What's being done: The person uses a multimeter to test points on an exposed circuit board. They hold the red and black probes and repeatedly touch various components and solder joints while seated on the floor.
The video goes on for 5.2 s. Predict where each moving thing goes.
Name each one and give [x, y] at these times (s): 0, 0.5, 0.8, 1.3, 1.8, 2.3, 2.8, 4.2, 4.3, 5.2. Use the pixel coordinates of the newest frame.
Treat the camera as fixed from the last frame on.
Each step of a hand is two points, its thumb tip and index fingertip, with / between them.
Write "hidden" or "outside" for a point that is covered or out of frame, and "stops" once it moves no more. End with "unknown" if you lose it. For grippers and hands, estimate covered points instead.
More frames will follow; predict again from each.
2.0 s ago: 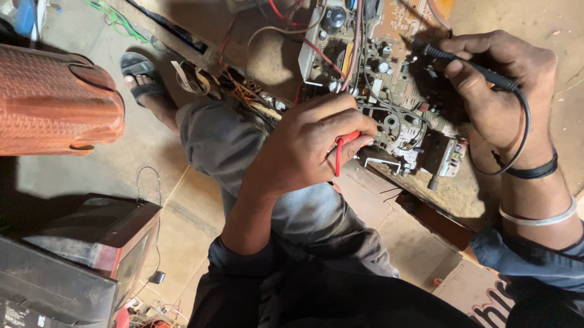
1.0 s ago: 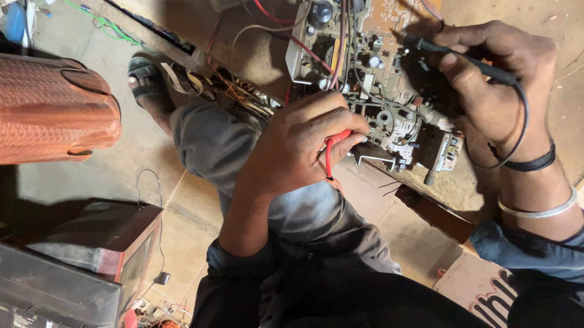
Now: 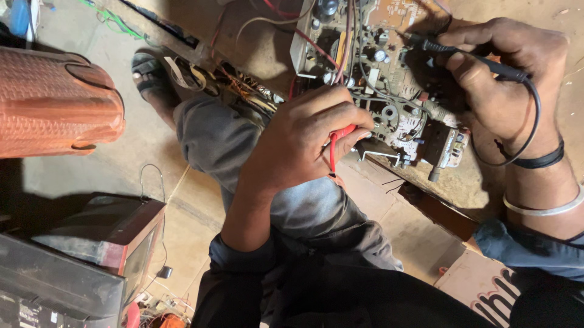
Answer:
black multimeter probe: [468, 57] [465, 57] [464, 58] [465, 58] [466, 57] [465, 59] [462, 59] [482, 56] [477, 56] [469, 64]
right hand: [470, 65]/[453, 47] [465, 62]/[453, 47] [466, 65]/[452, 47] [466, 63]/[455, 48] [461, 59]/[452, 45] [462, 58]/[451, 42] [462, 62]/[451, 51] [465, 63]/[463, 61] [458, 63]/[458, 58] [449, 70]/[446, 58]

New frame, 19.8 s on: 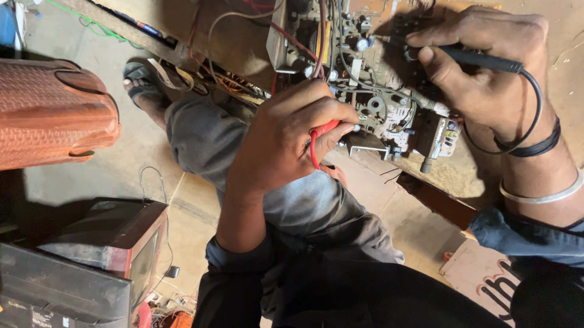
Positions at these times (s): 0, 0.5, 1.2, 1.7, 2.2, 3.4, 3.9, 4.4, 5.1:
black multimeter probe: [454, 55] [458, 59] [457, 62] [450, 64] [445, 63] [446, 61] [445, 62] [449, 62] [485, 52]
right hand: [426, 59]/[426, 49] [427, 61]/[427, 52] [424, 64]/[423, 54] [427, 69]/[422, 57] [419, 70]/[419, 56] [422, 66]/[421, 50] [420, 67]/[420, 50] [424, 67]/[421, 49] [458, 51]/[457, 37]

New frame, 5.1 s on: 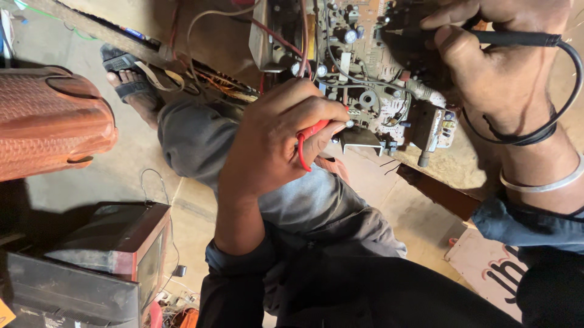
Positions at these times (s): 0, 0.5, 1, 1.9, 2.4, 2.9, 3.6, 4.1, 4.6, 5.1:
right hand: [450, 39]/[449, 23] [450, 41]/[447, 26] [451, 44]/[445, 29] [451, 47]/[441, 33] [456, 46]/[444, 32] [458, 45]/[444, 32] [459, 44]/[441, 33] [460, 46]/[440, 35] [460, 48]/[437, 37] [450, 48]/[430, 38]

